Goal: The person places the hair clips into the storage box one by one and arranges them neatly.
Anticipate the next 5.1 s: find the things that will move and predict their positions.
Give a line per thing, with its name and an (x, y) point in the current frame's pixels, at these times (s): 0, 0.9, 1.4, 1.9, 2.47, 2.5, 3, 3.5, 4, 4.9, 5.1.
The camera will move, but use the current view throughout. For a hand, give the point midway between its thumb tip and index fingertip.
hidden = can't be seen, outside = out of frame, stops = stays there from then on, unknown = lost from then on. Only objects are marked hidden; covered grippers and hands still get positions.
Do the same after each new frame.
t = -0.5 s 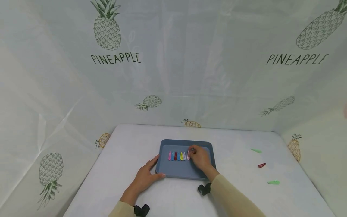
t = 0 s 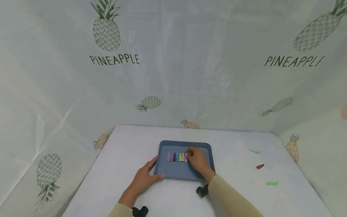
right hand: (188, 156) (187, 157) (187, 157) (187, 157) (187, 155) (187, 155) (188, 153) (192, 149) (199, 147) (256, 161) (266, 164)

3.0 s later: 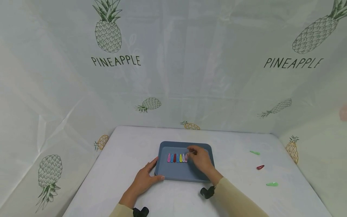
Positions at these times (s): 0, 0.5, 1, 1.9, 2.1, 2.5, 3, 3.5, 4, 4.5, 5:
red hair clip: (260, 167) (260, 167) (260, 167) (260, 167) (260, 167) (260, 167) (260, 167) (261, 167) (258, 165) (255, 162) (247, 158)
right hand: (188, 153) (193, 150) (200, 148) (256, 162) (266, 165) (268, 166) (267, 167) (269, 169) (265, 167) (261, 162) (251, 158)

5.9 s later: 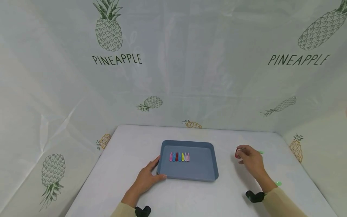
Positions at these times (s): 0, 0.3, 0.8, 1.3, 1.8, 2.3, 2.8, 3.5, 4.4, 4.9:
red hair clip: (237, 153) (233, 151) (227, 148) (213, 146) (199, 149) (195, 152) (193, 155) (191, 157) stops
right hand: (241, 151) (237, 150) (231, 147) (216, 145) (200, 147) (196, 150) (195, 153) (193, 156) stops

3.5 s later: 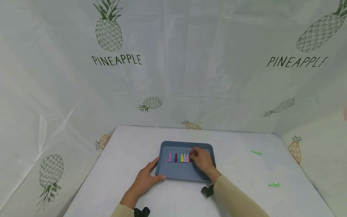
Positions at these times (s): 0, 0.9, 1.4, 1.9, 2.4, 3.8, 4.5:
right hand: (192, 157) (191, 158) (192, 156) (193, 154) (198, 152) (242, 156) (271, 169)

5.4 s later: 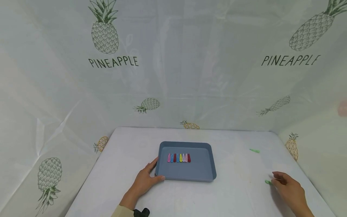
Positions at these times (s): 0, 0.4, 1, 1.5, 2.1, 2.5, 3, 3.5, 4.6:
green hair clip: (268, 183) (272, 184) (270, 181) (268, 179) (263, 175) (257, 171) (247, 163) (239, 158) (206, 147)
right hand: (277, 177) (276, 177) (275, 184) (272, 181) (269, 172) (262, 169) (252, 162) (244, 158) (209, 145)

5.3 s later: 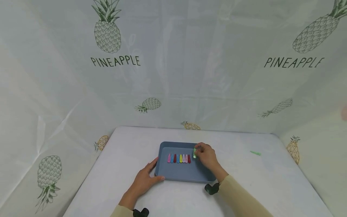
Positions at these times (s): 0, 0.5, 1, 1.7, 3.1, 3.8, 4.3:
right hand: (197, 152) (194, 155) (194, 158) (194, 159) (193, 158) (193, 157) (193, 155)

